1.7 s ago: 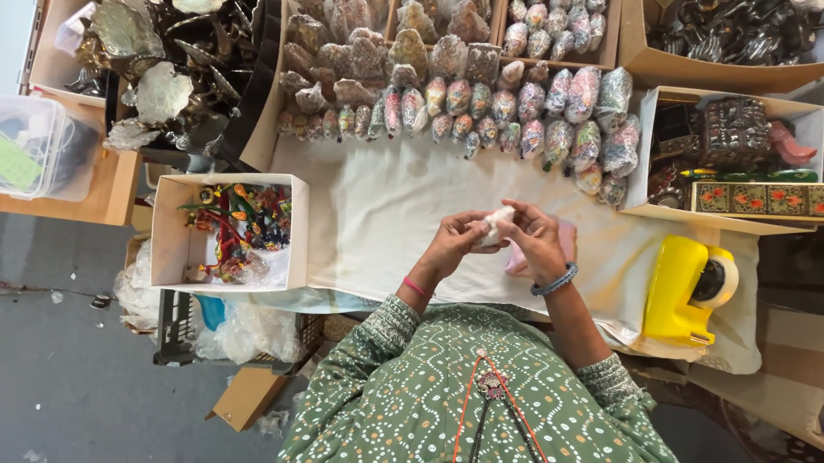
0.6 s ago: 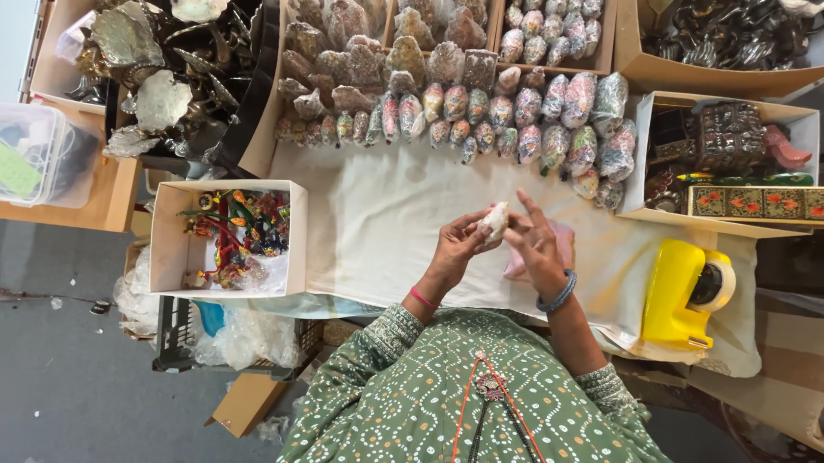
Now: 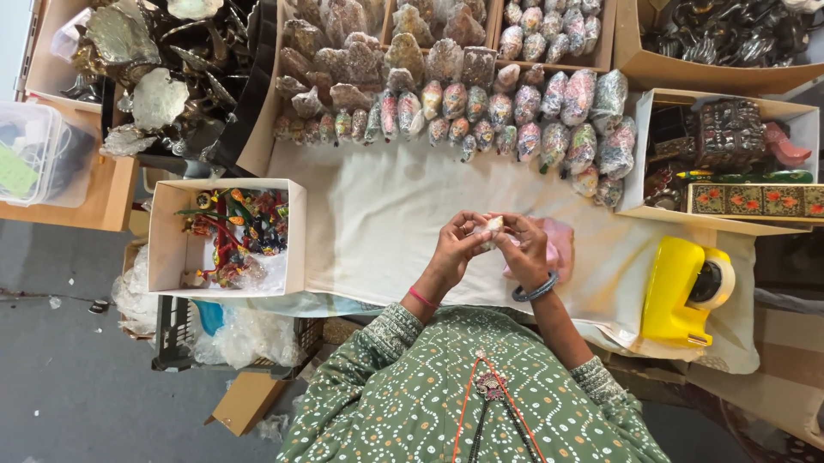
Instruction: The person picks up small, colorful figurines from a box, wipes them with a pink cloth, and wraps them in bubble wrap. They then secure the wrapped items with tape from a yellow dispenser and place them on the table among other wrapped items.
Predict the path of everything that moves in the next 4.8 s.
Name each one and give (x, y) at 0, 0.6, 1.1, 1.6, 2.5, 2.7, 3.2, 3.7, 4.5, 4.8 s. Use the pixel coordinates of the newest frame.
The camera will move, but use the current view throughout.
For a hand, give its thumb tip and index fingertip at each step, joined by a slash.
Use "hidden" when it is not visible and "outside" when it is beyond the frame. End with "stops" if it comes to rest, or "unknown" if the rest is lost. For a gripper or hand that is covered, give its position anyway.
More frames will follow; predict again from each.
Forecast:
small colorful figurine in bubble wrap: (493, 228) (501, 233) (514, 236) (507, 239) (511, 240) (510, 241) (515, 229) (515, 231) (512, 248) (507, 247)
piece of clear tape: hidden hidden hidden (709, 327) (712, 334) (710, 342) (546, 252) (525, 232) hidden hidden
left hand: (485, 234)/(483, 222) (498, 240)/(495, 220) (507, 243)/(507, 227) (505, 239)/(503, 224) (505, 236)/(505, 226) (505, 238)/(505, 226) (515, 238)/(508, 221) (519, 239)/(513, 222) (506, 239)/(516, 236) (500, 234)/(512, 230)
right hand: (495, 233)/(492, 215) (511, 235)/(508, 219) (516, 236)/(523, 223) (723, 325)/(730, 325) (712, 342)/(712, 342) (705, 343)/(708, 344) (556, 257)/(552, 252) (528, 235)/(539, 231) (520, 251)/(511, 225) (509, 247)/(503, 232)

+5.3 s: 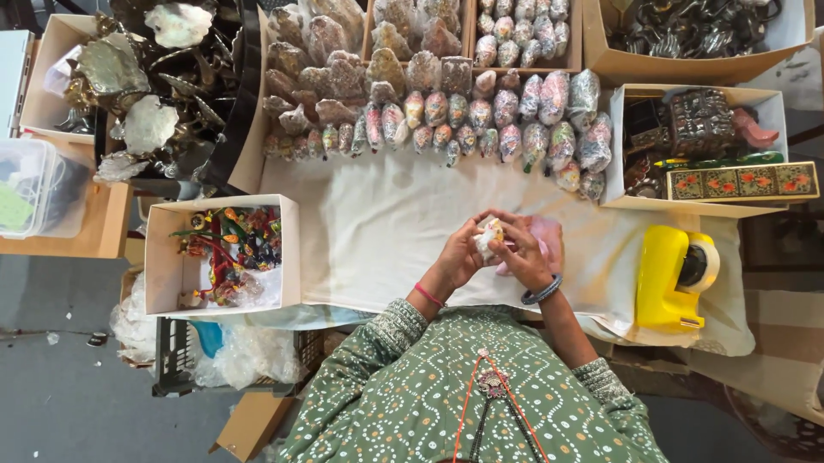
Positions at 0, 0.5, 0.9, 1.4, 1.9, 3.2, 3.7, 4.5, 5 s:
small colorful figurine in bubble wrap: (488, 238) (495, 219) (485, 211) (472, 224) (451, 219) (449, 204) (447, 215) (438, 217) (433, 213)
left hand: (479, 225)/(492, 212) (480, 226)/(486, 210) (468, 223)/(471, 207) (464, 234)/(468, 220) (438, 223)/(453, 213) (444, 222)/(435, 206) (432, 209)/(450, 207) (428, 216)/(439, 211) (422, 207)/(438, 204)
right hand: (492, 244)/(489, 222) (495, 223)/(496, 211) (494, 227)/(497, 206) (471, 239)/(477, 218) (466, 231)/(465, 199) (448, 218)/(459, 188) (444, 240)/(451, 199) (433, 229)/(439, 204) (430, 235)/(438, 200)

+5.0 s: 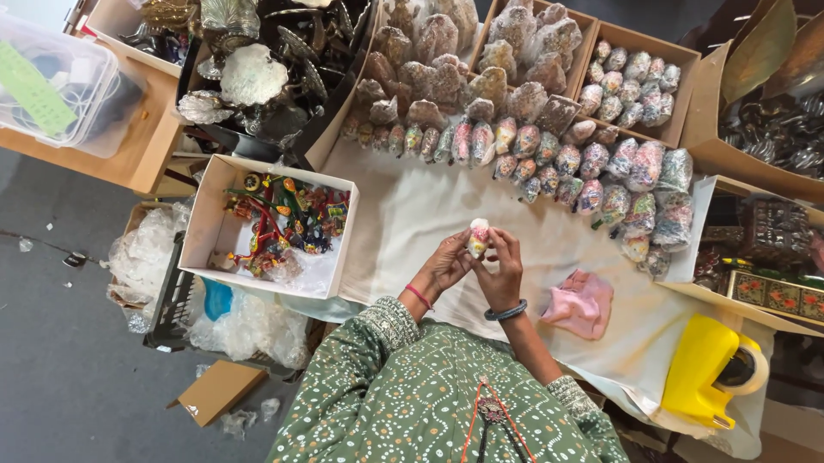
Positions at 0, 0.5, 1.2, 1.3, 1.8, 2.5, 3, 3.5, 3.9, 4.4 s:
small colorful figurine in bubble wrap: (478, 238) (476, 241) (483, 241) (481, 239) (477, 240) (477, 245) (473, 240) (466, 238) (486, 224) (505, 207)
left hand: (467, 229)/(482, 230) (466, 232)/(481, 232) (471, 236)/(477, 238) (469, 236)/(476, 235) (466, 233)/(472, 232) (464, 236)/(468, 236) (463, 232)/(468, 231) (457, 230)/(467, 231) (446, 231)/(455, 232) (439, 247)/(447, 250)
right hand: (470, 258)/(489, 227) (482, 249)/(493, 225) (476, 242)/(483, 225) (473, 243)/(483, 224) (469, 247)/(490, 222) (468, 252)/(486, 231) (462, 252)/(483, 229) (456, 253)/(476, 225) (473, 238)/(494, 212) (488, 220)/(514, 199)

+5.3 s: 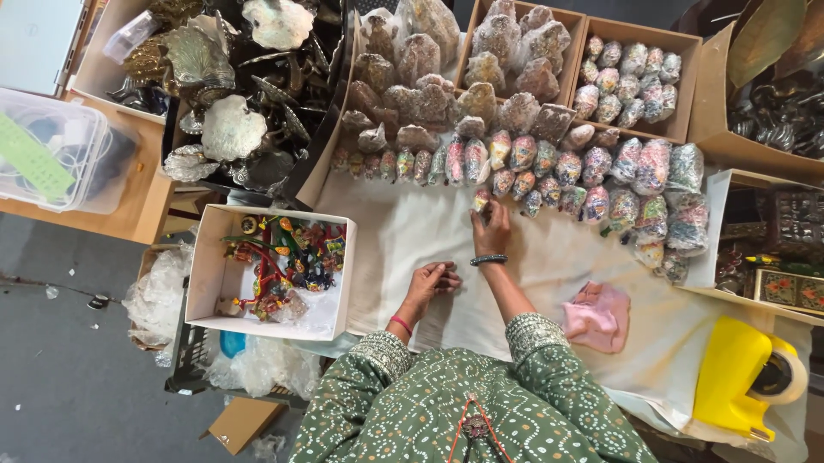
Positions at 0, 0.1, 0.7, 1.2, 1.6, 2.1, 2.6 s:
pink cloth: (597, 316) (597, 316) (597, 316) (597, 316) (589, 308) (473, 310) (465, 251)
left hand: (443, 264)/(454, 264) (444, 264)/(455, 264) (445, 260)/(455, 259) (445, 261)/(455, 261) (441, 268)/(450, 264) (440, 333)/(446, 324) (364, 307)/(369, 293)
right hand: (470, 210)/(489, 200) (471, 205)/(488, 200) (469, 204)/(487, 200) (480, 222)/(493, 208) (561, 306)/(594, 287) (487, 317)/(482, 308) (463, 273)/(460, 259)

